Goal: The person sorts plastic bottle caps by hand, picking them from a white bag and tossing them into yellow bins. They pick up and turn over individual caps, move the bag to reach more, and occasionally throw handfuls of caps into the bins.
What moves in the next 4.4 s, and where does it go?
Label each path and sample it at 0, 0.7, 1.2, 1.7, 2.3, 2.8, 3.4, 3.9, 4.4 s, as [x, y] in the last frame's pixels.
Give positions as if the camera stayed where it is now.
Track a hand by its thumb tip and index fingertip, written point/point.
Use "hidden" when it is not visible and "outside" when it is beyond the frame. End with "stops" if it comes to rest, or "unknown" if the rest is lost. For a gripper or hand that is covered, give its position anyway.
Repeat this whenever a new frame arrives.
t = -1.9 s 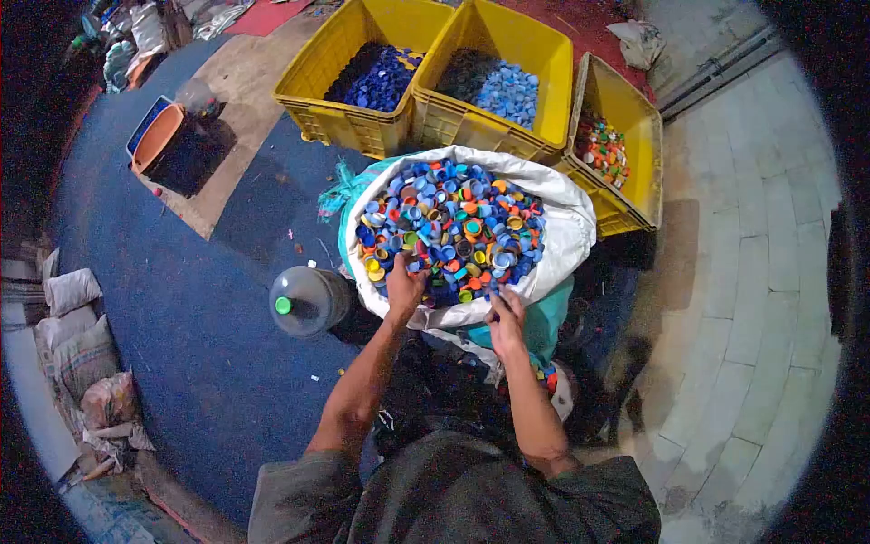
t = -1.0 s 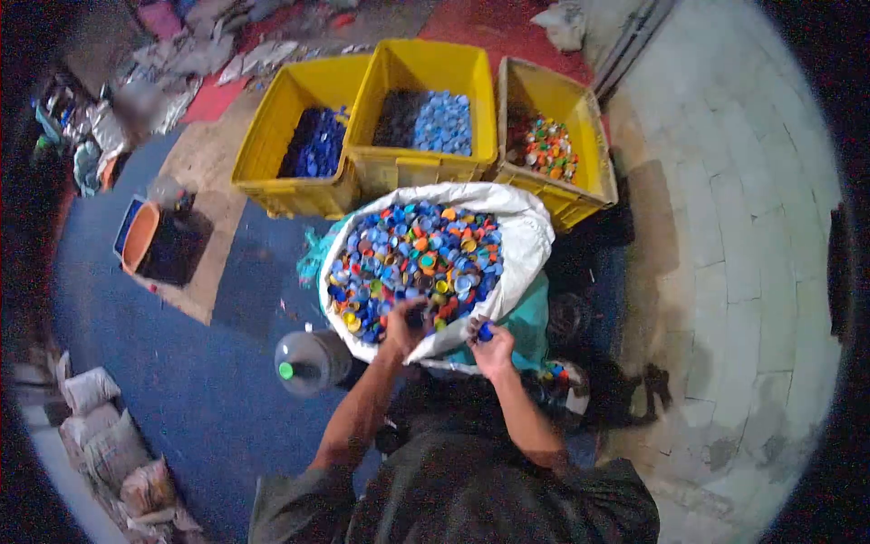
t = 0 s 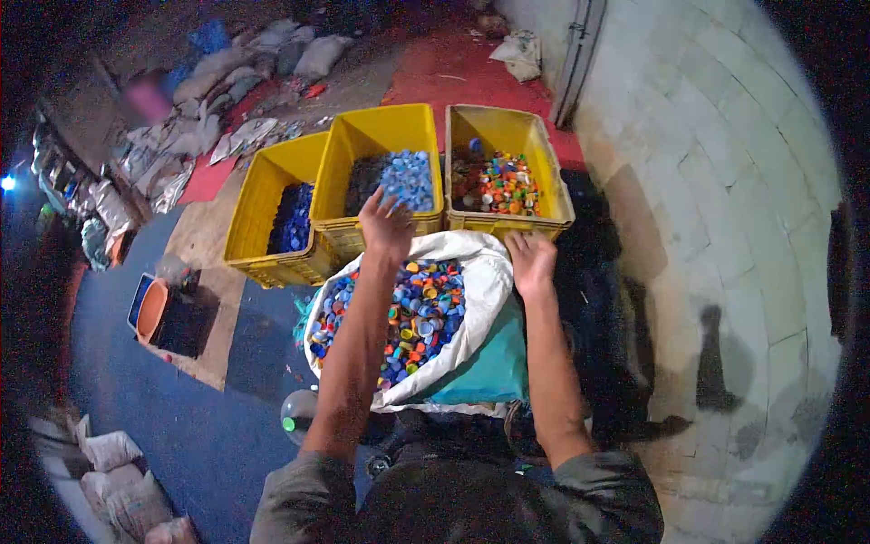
white bag of mixed bottle caps: [405, 320] [403, 322] [413, 323] [412, 332] [417, 350] [420, 349] [417, 346] stops
left hand: [376, 190]/[394, 189] [300, 320]/[292, 323] [319, 324]/[311, 326] [304, 334]/[306, 334] [310, 357]/[315, 359] [321, 371]/[326, 374] [322, 384]/[330, 385] [314, 389]/[327, 392] [309, 384]/[304, 389]
right hand: [535, 233]/[529, 234] [454, 329]/[486, 329] [464, 345]/[488, 332] [477, 355]/[485, 341] [488, 378]/[503, 363] [489, 384]/[505, 373] [490, 369]/[519, 354] [426, 351]/[432, 324] [369, 341]/[368, 322]

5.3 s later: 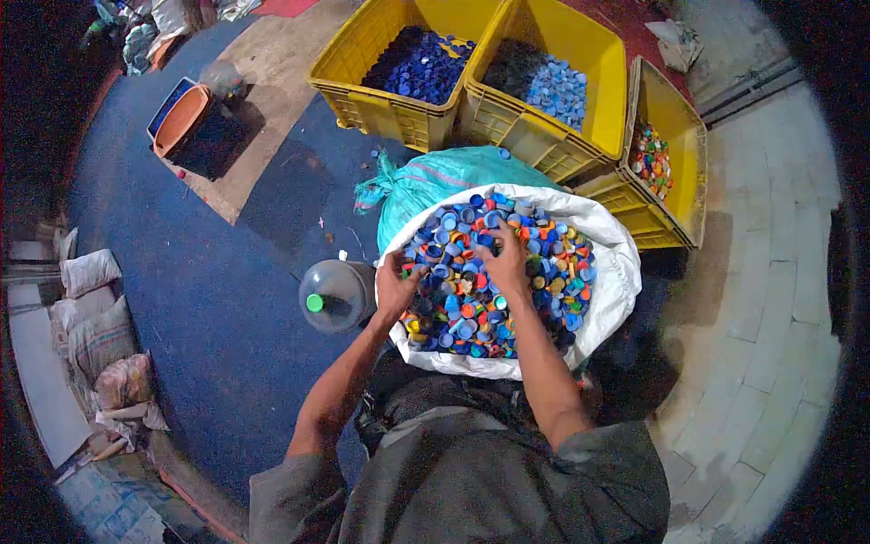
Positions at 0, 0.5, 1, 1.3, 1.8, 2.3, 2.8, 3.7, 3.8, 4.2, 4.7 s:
handful of blue caps: [489, 245] [546, 316] [539, 271] [503, 203] [480, 202] [496, 221] [516, 297] [512, 298] [512, 296] [501, 290] [489, 265]
handful of dark caps: hidden [428, 256] [433, 252] [426, 270] [399, 273] [412, 232] [426, 223] [428, 220] [426, 220] [414, 227] [442, 259]
left hand: [424, 269]/[404, 254] [446, 257]/[425, 242] [449, 252]/[435, 239] [422, 255]/[433, 254] [407, 261]/[404, 262] [426, 229]/[414, 219] [430, 230]/[425, 213] [436, 226]/[430, 212] [432, 225]/[428, 214] [420, 226]/[421, 215] [451, 253]/[457, 250]
right hand: [480, 248]/[498, 220] [562, 308]/[556, 296] [530, 260]/[534, 254] [496, 207]/[500, 189] [479, 206]/[472, 186] [488, 230]/[501, 205] [501, 302]/[519, 276] [498, 305]/[514, 280] [497, 303]/[514, 277] [488, 294]/[501, 269] [482, 268]/[484, 254]

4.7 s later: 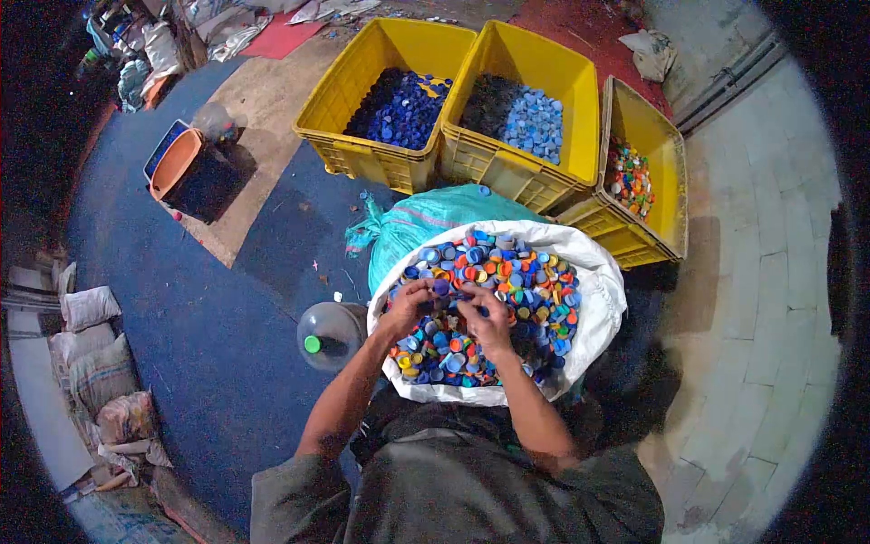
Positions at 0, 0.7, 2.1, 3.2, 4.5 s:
handful of dark caps: [426, 299] [449, 310] hidden hidden hidden
teal green bottle caps: hidden hidden hidden [488, 340] [534, 399]
left hand: [434, 294]/[440, 290] [456, 312]/[455, 315] [329, 131]/[355, 136] [455, 357]/[449, 346] [504, 365]/[518, 347]
right hand: [462, 305]/[464, 291] [477, 301]/[475, 305] [484, 134]/[454, 125] [481, 348]/[508, 333] [552, 389]/[545, 386]

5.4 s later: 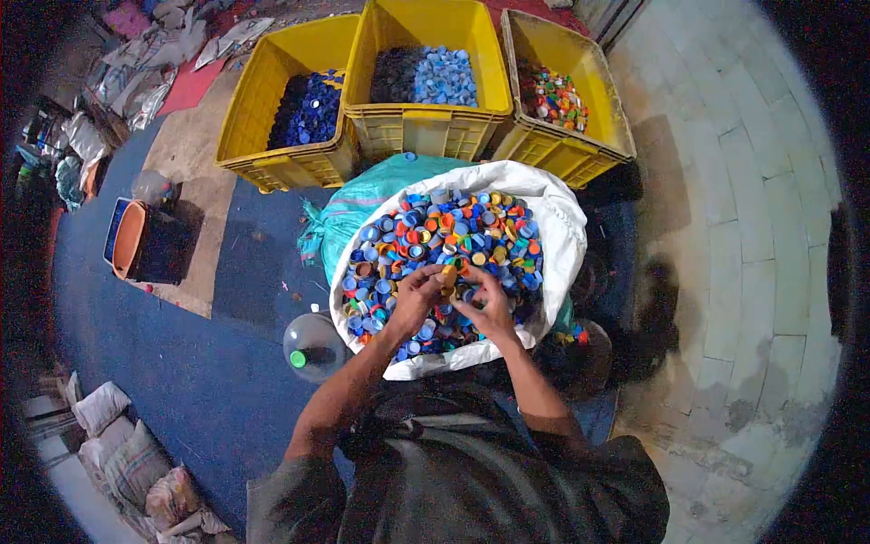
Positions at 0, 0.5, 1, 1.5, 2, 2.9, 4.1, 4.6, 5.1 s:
teal green bottle caps: [475, 307] [447, 285] [444, 290] [391, 278] hidden hidden [443, 294] [446, 305] [453, 299]
left hand: [442, 277]/[444, 269] [455, 293]/[436, 271] [448, 297]/[436, 284] [389, 262]/[394, 260] [367, 289]/[373, 288] [363, 303]/[369, 303] [401, 320]/[378, 298] [385, 316]/[363, 311] [376, 303]/[370, 301]
right hand: [459, 300]/[469, 269] [458, 301]/[452, 263] [455, 307]/[451, 279] [451, 286]/[466, 261] [478, 292]/[484, 282] [451, 350]/[447, 331] [448, 279]/[436, 282] [451, 289]/[446, 290] [457, 286]/[447, 284]

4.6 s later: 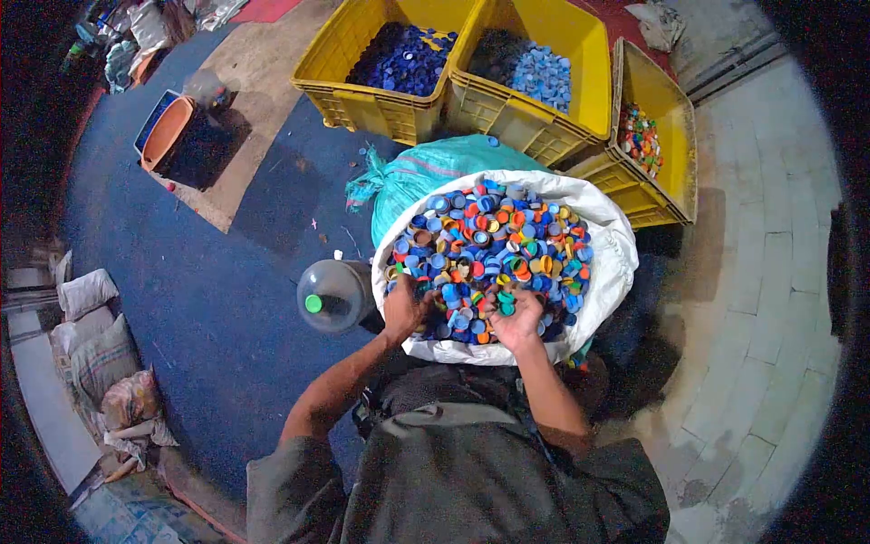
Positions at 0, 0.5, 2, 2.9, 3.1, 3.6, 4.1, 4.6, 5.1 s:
white bag of mixed bottle caps: [500, 265] [500, 265] [500, 265] [507, 266] [515, 255] [529, 259] [531, 247] [515, 251] [504, 273]
left hand: [434, 293]/[412, 280] [430, 277]/[423, 273] [352, 256]/[364, 269] [363, 238]/[365, 231] [359, 201]/[361, 194] [413, 229]/[419, 194] [325, 180]/[327, 170] [353, 217]/[349, 223] [327, 243]/[321, 241]
right hand: [516, 290]/[510, 289] [519, 288]/[508, 282] [654, 255]/[646, 262] [653, 284]/[670, 281] [664, 293]/[680, 296] [663, 279]/[650, 271] [694, 292]/[698, 283] [668, 280]/[669, 272] [662, 310]/[662, 299]

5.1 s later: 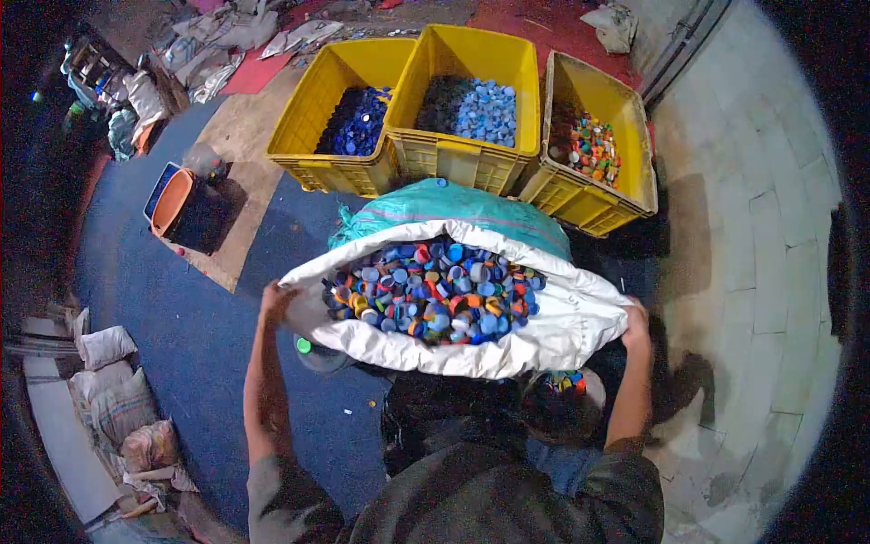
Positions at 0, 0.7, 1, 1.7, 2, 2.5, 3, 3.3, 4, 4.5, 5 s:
left hand: [296, 287]/[293, 286] [312, 293]/[309, 287] [331, 341]/[320, 327] [313, 321]/[298, 317] [358, 257]/[346, 247] [345, 236]/[346, 246] [321, 318]/[306, 323] [333, 362]/[342, 360] [341, 277]/[329, 274] [341, 255]/[331, 262] [342, 260]/[339, 256]
right hand: [621, 305]/[620, 294] [606, 314]/[610, 306] [605, 314]/[602, 306] [593, 283]/[620, 267] [491, 235]/[499, 213] [489, 212]/[493, 215] [463, 292]/[466, 281] [439, 398]/[434, 386] [455, 325]/[450, 313] [469, 324]/[467, 314] [456, 313]/[455, 302]

